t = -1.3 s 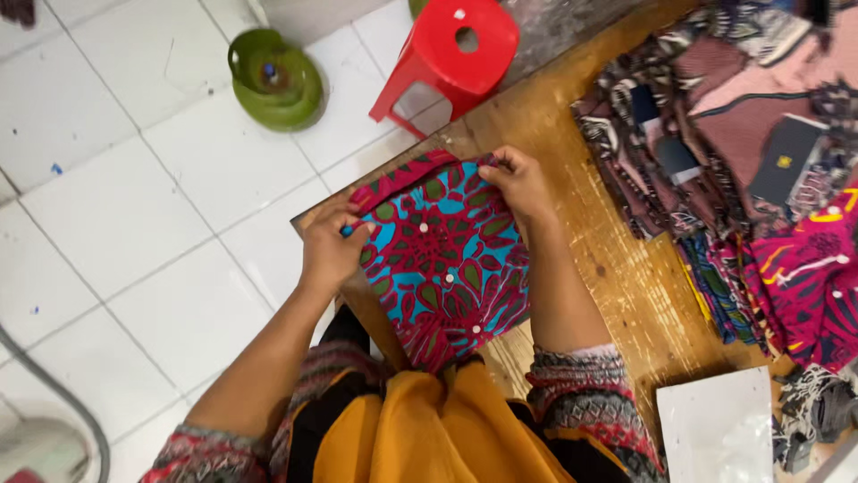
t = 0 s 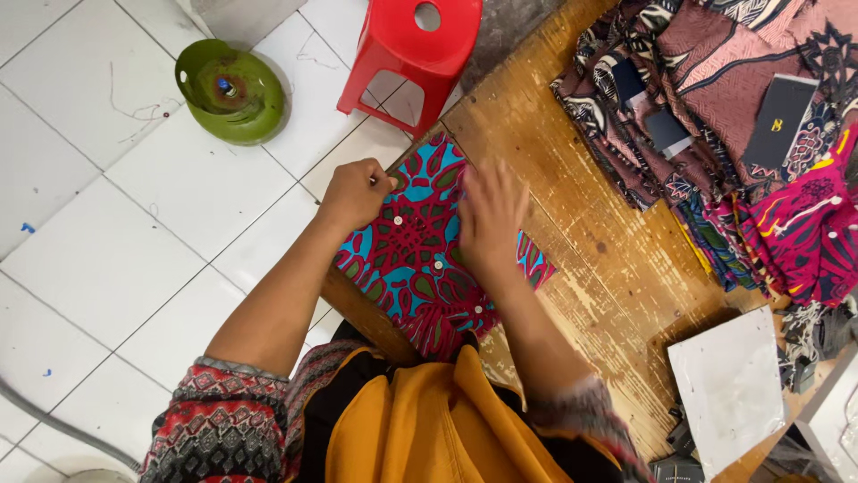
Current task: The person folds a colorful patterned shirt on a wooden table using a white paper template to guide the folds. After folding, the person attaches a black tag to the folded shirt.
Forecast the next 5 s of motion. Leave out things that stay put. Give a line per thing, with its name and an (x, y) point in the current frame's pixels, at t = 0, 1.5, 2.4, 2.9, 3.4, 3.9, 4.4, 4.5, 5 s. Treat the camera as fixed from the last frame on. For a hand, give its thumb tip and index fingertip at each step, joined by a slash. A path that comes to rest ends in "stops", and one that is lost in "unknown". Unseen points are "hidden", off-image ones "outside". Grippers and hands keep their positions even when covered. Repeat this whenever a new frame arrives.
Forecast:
magenta and blue patterned shirt: (429, 248) (514, 308) (497, 312) (495, 310) (501, 317) (500, 314) stops
left hand: (398, 181)/(383, 187) (506, 278)/(520, 282) (490, 228)/(474, 227) (478, 245)/(479, 230) (488, 239)/(492, 232) (486, 230)/(484, 227) (483, 224)/(479, 226) (482, 210)/(473, 217) (498, 231)/(495, 220)
right hand: (456, 201)/(464, 168) (524, 326)/(527, 288) (573, 345)/(574, 337) (560, 306)/(566, 303) (569, 312)/(588, 296) (571, 308)/(570, 304) stops

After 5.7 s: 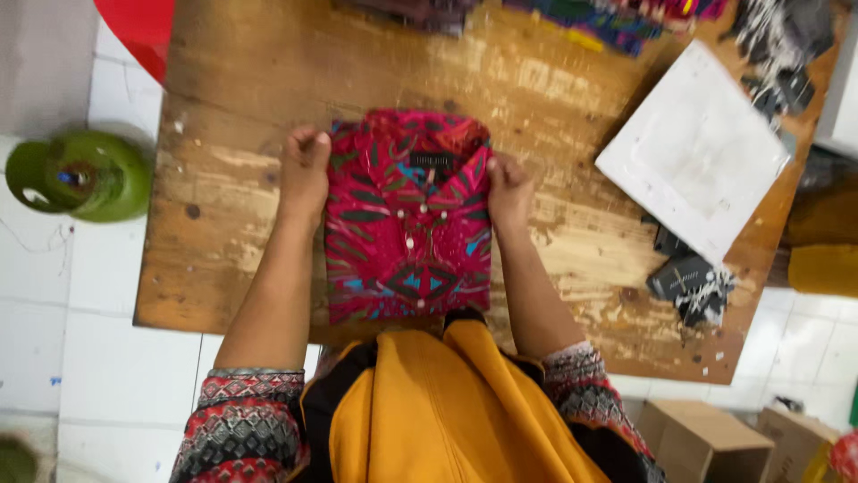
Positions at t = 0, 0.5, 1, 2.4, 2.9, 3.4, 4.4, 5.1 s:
magenta and blue patterned shirt: (409, 217) (425, 202) stops
white paper folding template: (693, 152) (693, 152) (693, 152) (849, 187) (806, 86) stops
bundle of black tags with white strings: (669, 241) (669, 241) (669, 241) (669, 241) (669, 241) (708, 249) (547, 261) (562, 236)
left hand: (324, 146)/(310, 130) (382, 205)/(361, 169) (448, 229)/(438, 218) (516, 247)/(504, 225) (676, 282)/(671, 274) (593, 274)/(591, 267) (536, 228)/(569, 253) (575, 259)/(571, 221)
right hand: (495, 164)/(495, 154) (465, 227)/(486, 189) (432, 287)/(442, 247) (836, 194)/(844, 193) (735, 223)/(741, 211) (709, 244)/(738, 213) (598, 248)/(601, 242) (606, 251)/(613, 242)

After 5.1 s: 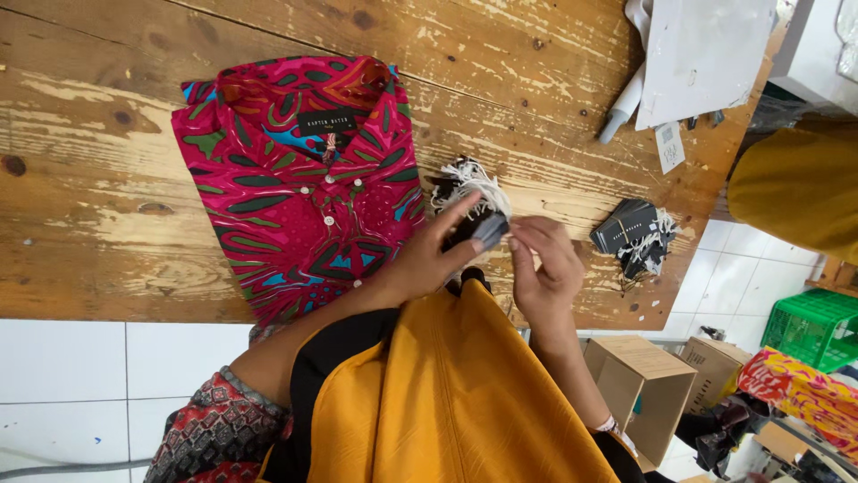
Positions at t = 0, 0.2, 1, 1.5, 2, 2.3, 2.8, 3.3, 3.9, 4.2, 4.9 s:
bundle of black tags with white strings: (473, 215) (473, 220) (498, 236) (533, 282) (603, 192) stops
black hang tag with white string: hidden hidden hidden (529, 195) (528, 262) (364, 280) (321, 251) (252, 274) (260, 272) (291, 315) (125, 294)
left hand: (478, 245)/(475, 201) (484, 257)/(465, 206) (507, 256)/(497, 203) (534, 172)/(536, 161) (550, 236)/(562, 236) (386, 254)/(413, 247) (325, 268)/(325, 252) (249, 258)/(256, 253) (260, 276)/(265, 269) (249, 322)/(256, 311) (167, 294)/(167, 270)
right hand: (509, 235)/(514, 225) (497, 241)/(498, 217) (514, 266)/(521, 244) (576, 297)/(564, 282) (594, 238)/(599, 190) (484, 229)/(476, 221) (355, 250)/(341, 226) (282, 266)/(274, 246) (301, 279)/(301, 267) (314, 291)/(310, 285) (332, 225)/(346, 201)

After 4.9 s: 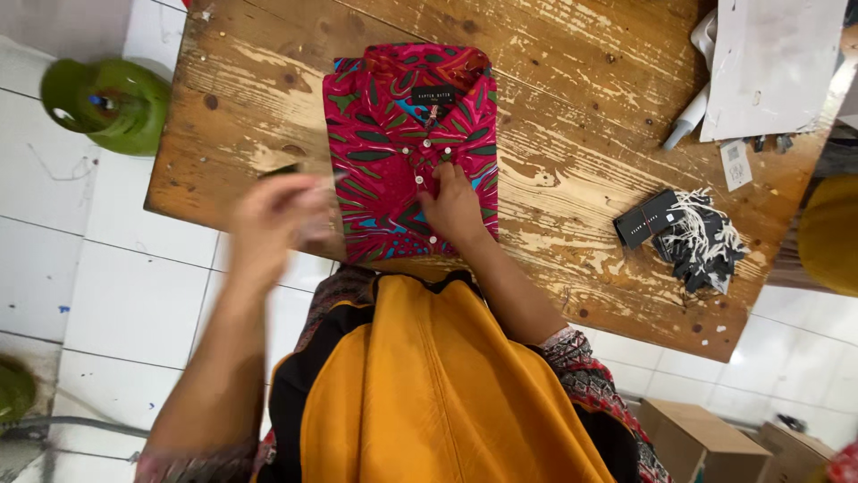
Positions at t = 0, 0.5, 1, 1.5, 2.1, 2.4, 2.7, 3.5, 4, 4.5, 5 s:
black hang tag with white string: (288, 188) (353, 173) (349, 173) (356, 166) (354, 168) (355, 166) (352, 167) (355, 169) (352, 171) (356, 215) (405, 248)
left hand: (315, 194)/(317, 180) (424, 176)/(425, 171) (437, 180)/(430, 174) (435, 180)/(438, 174) (440, 183)/(436, 179) (439, 183)/(438, 181) (442, 187)/(437, 186) (431, 186)/(418, 175) (425, 178)/(418, 170) (406, 216)/(395, 193) (416, 184)/(412, 176)
right hand: (424, 193)/(439, 175) (448, 183)/(451, 181) (444, 191)/(446, 190) (447, 187)/(450, 190) (446, 184)/(445, 183) (447, 188)/(446, 185) (446, 193)/(440, 190) (443, 190)/(446, 186) (447, 185)/(449, 182) (464, 171)/(463, 164) (472, 170)/(469, 163)

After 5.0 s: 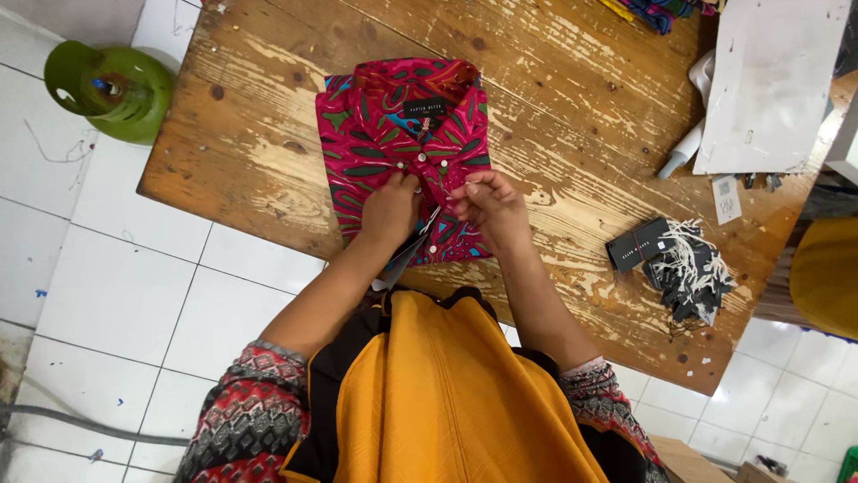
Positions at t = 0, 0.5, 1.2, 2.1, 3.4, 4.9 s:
black hang tag with white string: (401, 260) (414, 245) hidden (421, 266) (424, 268) (427, 273)
left hand: (416, 197)/(412, 188) (444, 198)/(425, 196) (425, 250)/(435, 231) (437, 204)/(438, 207) (424, 202)/(424, 201) (419, 203)/(409, 202)
right hand: (472, 188)/(470, 180) (493, 209)/(485, 204) (432, 207)/(449, 199) (444, 206)/(444, 206) (434, 208)/(435, 204) (424, 218)/(431, 213)

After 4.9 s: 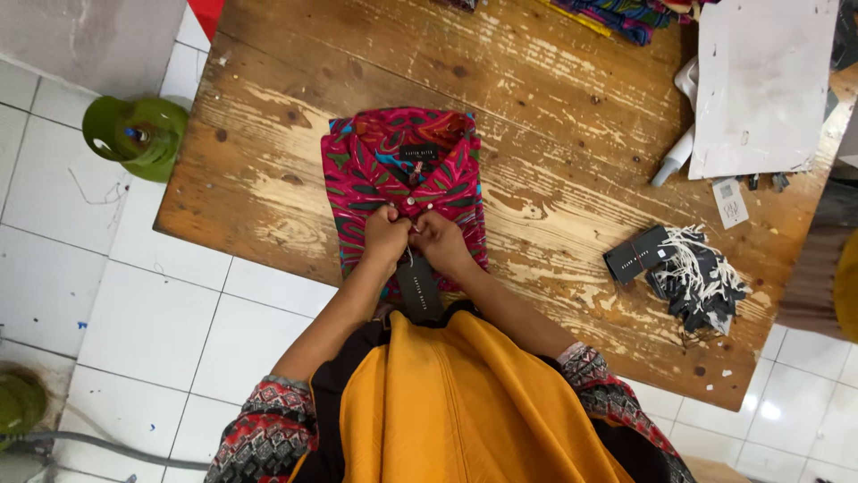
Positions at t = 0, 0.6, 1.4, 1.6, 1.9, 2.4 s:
left hand: (408, 221)/(397, 220) (419, 218)/(406, 210) (410, 222)/(397, 207) (410, 224)/(399, 209) (411, 222)/(402, 213) (351, 179)/(333, 163)
right hand: (412, 234)/(418, 229) (424, 223)/(424, 221) (418, 224)/(418, 222) (418, 228)/(418, 226) (422, 214)/(427, 218) (460, 179)/(482, 150)

